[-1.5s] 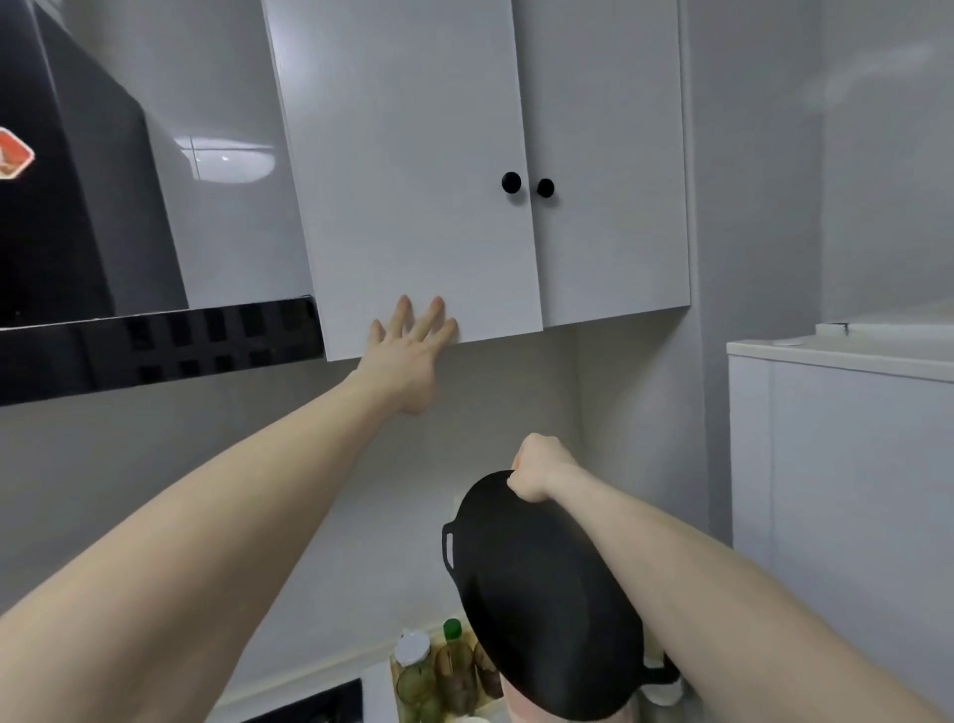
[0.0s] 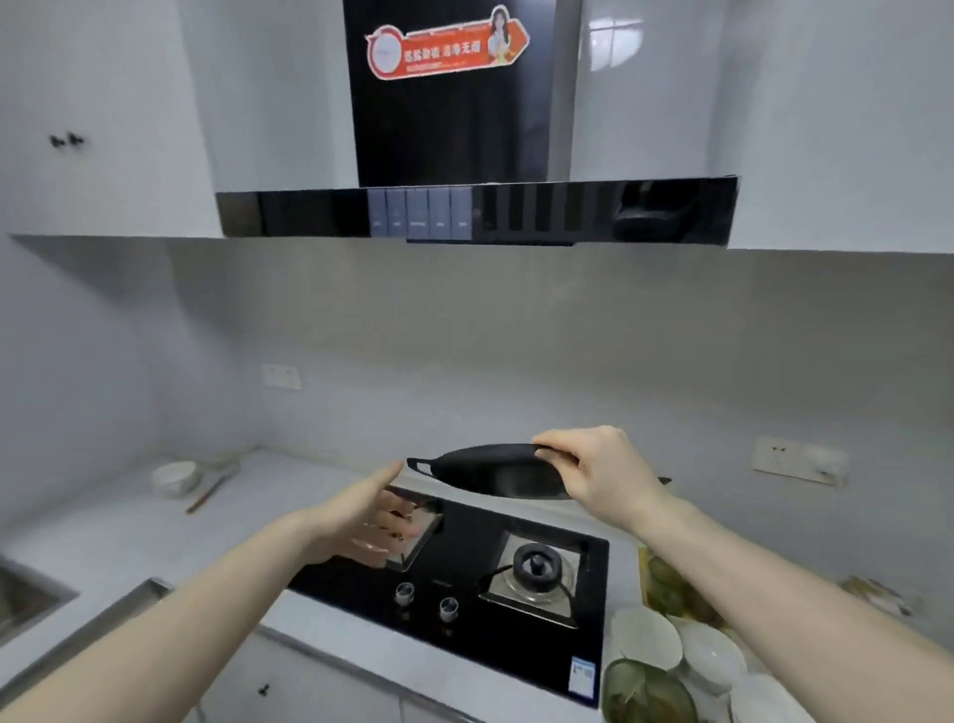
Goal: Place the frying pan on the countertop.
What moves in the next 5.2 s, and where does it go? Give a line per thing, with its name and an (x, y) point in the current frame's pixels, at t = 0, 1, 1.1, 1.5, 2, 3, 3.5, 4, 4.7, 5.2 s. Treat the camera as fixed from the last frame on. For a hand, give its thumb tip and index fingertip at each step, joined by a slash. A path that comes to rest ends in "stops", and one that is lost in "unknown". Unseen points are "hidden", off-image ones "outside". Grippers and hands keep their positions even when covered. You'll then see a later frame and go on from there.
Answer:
black frying pan: (514, 471) (219, 546) (220, 551) (169, 574) (184, 555) (256, 500) (271, 493) (265, 487) (260, 486) (256, 488)
left hand: (402, 463)/(415, 515) (128, 577)/(144, 564) (126, 572)/(141, 562) (64, 580)/(79, 580) (93, 565)/(103, 568) (122, 547)/(133, 534) (137, 559)/(140, 525) (138, 558)/(144, 516) (136, 559)/(146, 517) (136, 558)/(143, 525)
right hand: (543, 453)/(533, 449) (291, 554)/(313, 531) (283, 552)/(309, 535) (244, 575)/(239, 566) (233, 559)/(233, 552) (272, 516)/(284, 515) (280, 512)/(292, 513) (280, 500)/(285, 502) (268, 504)/(283, 506) (221, 518)/(244, 511)

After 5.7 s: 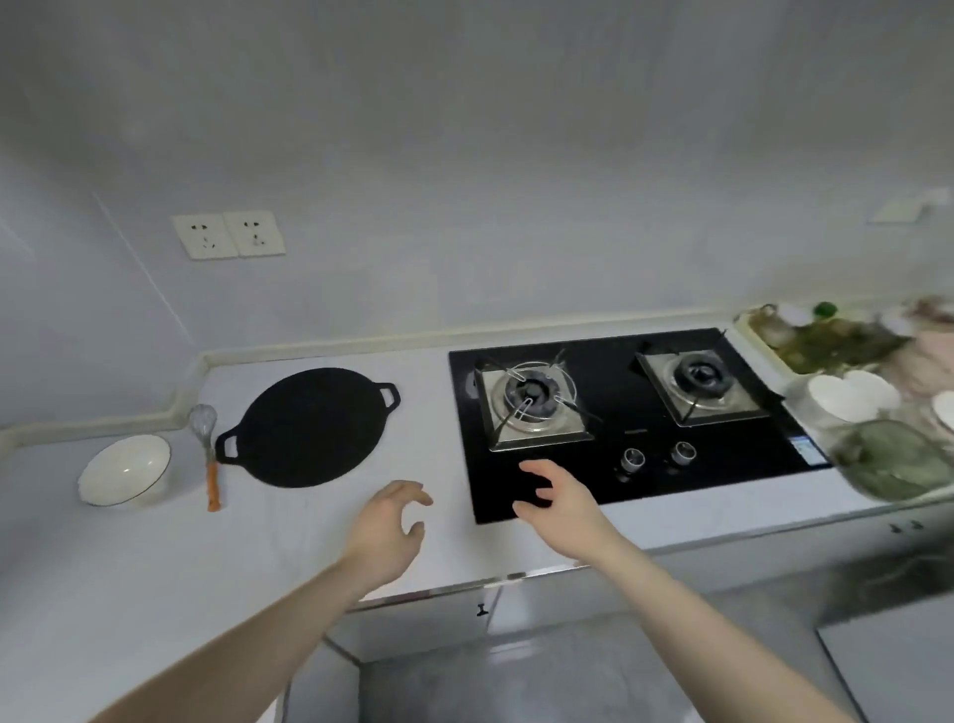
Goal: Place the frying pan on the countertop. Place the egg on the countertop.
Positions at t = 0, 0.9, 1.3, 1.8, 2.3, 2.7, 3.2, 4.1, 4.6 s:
left hand: (414, 525)/(431, 508) outside outside outside outside outside outside outside outside
right hand: (515, 500)/(520, 461) outside outside outside outside outside outside outside outside

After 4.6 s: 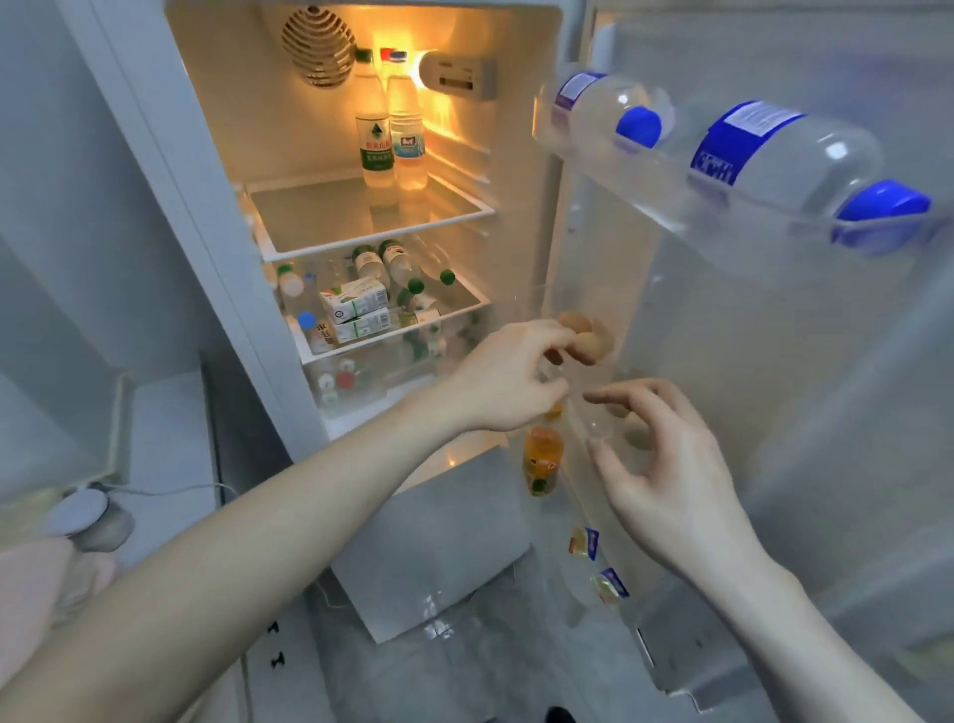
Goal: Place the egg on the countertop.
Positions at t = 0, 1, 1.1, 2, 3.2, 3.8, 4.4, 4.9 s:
brown egg: (619, 404) (668, 383) (650, 366) (546, 378) outside hidden hidden hidden
pale egg: (638, 432) (638, 432) (638, 432) (683, 416) outside hidden hidden hidden
left hand: (557, 380)/(589, 361) (659, 395)/(677, 370) (648, 384)/(661, 349) (537, 395)/(549, 364) outside unknown
right hand: (596, 440)/(586, 400) (675, 442)/(687, 392) (676, 441)/(686, 392) (671, 419)/(652, 405) outside unknown

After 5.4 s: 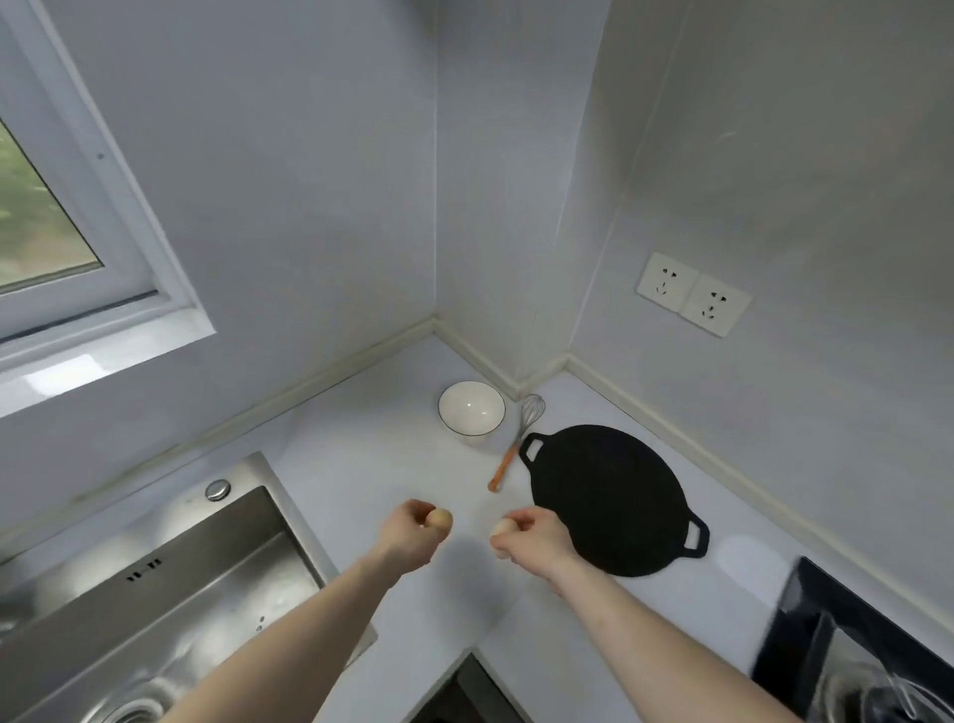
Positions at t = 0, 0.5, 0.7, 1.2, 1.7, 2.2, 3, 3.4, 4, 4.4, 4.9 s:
brown egg: (438, 520) (438, 471) (444, 462) (457, 456) (457, 459) (457, 459) hidden hidden hidden hidden hidden
pale egg: (505, 529) (473, 473) (470, 467) (477, 458) (481, 461) (481, 461) hidden hidden hidden hidden hidden
left hand: (443, 515)/(439, 516) (441, 469)/(437, 461) (450, 468)/(444, 456) (456, 465)/(449, 449) (419, 484)/(438, 453) (447, 543)/(488, 516) unknown
right hand: (499, 545)/(500, 523) (469, 477)/(476, 463) (474, 466)/(475, 463) (479, 460)/(484, 458) (487, 487)/(490, 463) (575, 609)/(584, 562) unknown

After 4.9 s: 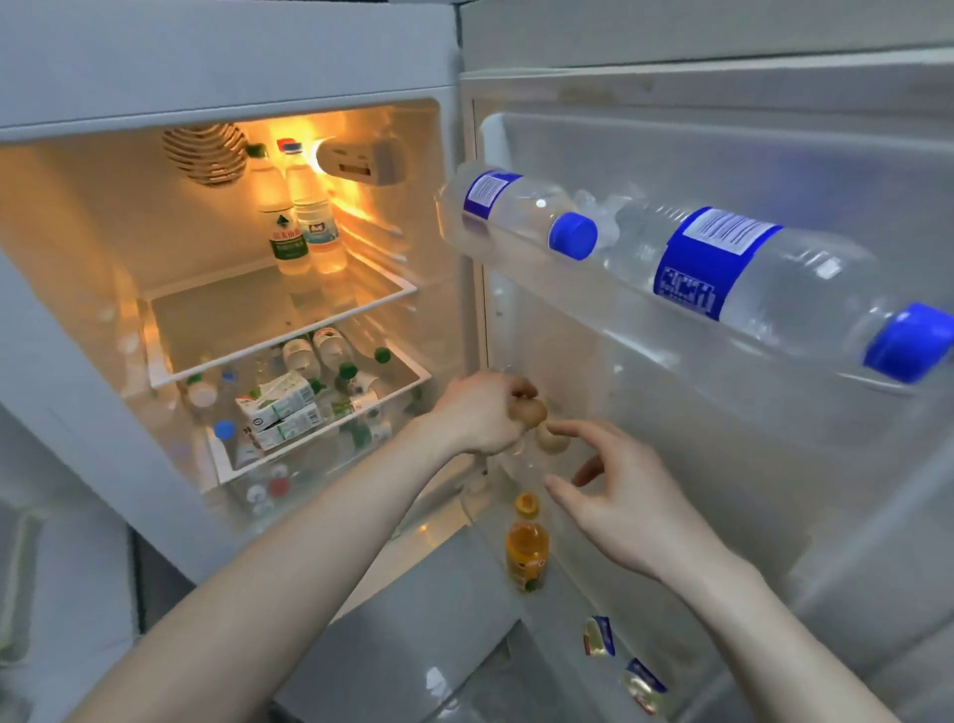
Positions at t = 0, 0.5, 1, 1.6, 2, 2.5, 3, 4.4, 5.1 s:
brown egg: (528, 410) (503, 385) (420, 402) (327, 445) (168, 588) outside hidden hidden hidden
light brown egg: (553, 437) (553, 437) (505, 432) (436, 425) (287, 531) outside hidden hidden hidden
left hand: (536, 409)/(533, 391) (506, 400)/(512, 367) (430, 420)/(430, 388) (337, 460)/(330, 424) (184, 602)/(162, 564) outside unknown
right hand: (545, 477)/(545, 423) (531, 438)/(523, 391) (542, 444)/(522, 421) (439, 427)/(419, 425) (285, 540)/(264, 535) outside unknown

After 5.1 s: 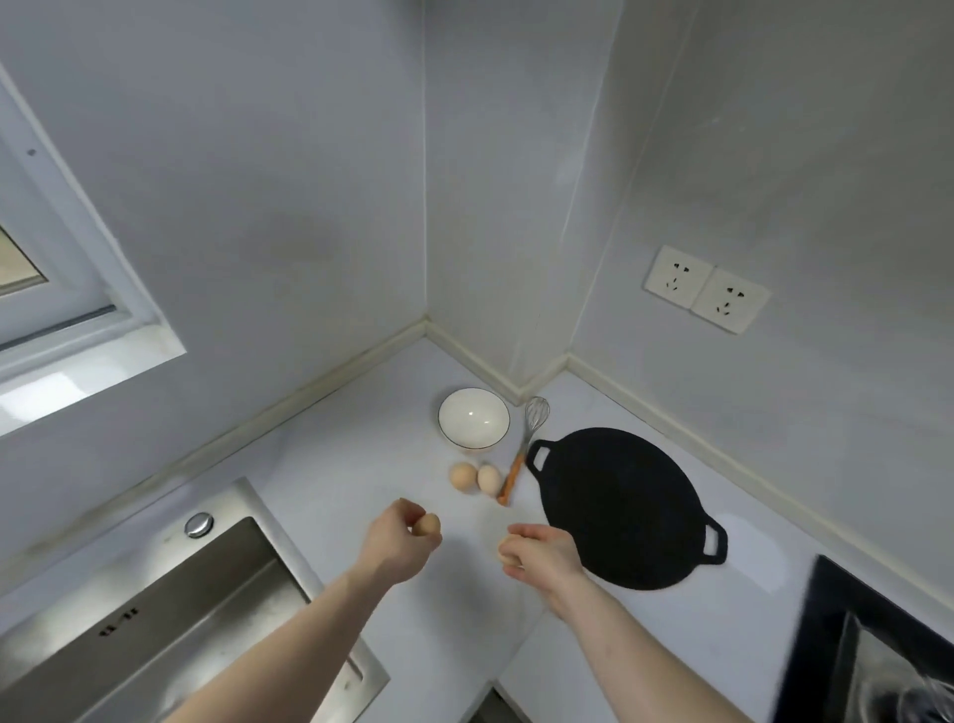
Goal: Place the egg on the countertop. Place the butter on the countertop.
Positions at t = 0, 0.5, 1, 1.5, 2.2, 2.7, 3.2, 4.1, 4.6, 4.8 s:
brown egg: (426, 525) (429, 481) (439, 468) (442, 470) (447, 474) (447, 474) (447, 474) hidden hidden hidden
light brown egg: (510, 549) (477, 511) (475, 500) (483, 501) (484, 503) (484, 503) (484, 503) hidden hidden hidden
left hand: (434, 524)/(425, 520) (433, 477)/(424, 475) (443, 466)/(434, 454) (434, 471)/(425, 458) (415, 532)/(428, 496) (502, 590)/(526, 554) outside unknown
right hand: (507, 555)/(508, 536) (470, 503)/(486, 499) (467, 493)/(484, 495) (470, 503)/(493, 492) (503, 543)/(527, 508) (625, 674)/(648, 621) outside unknown

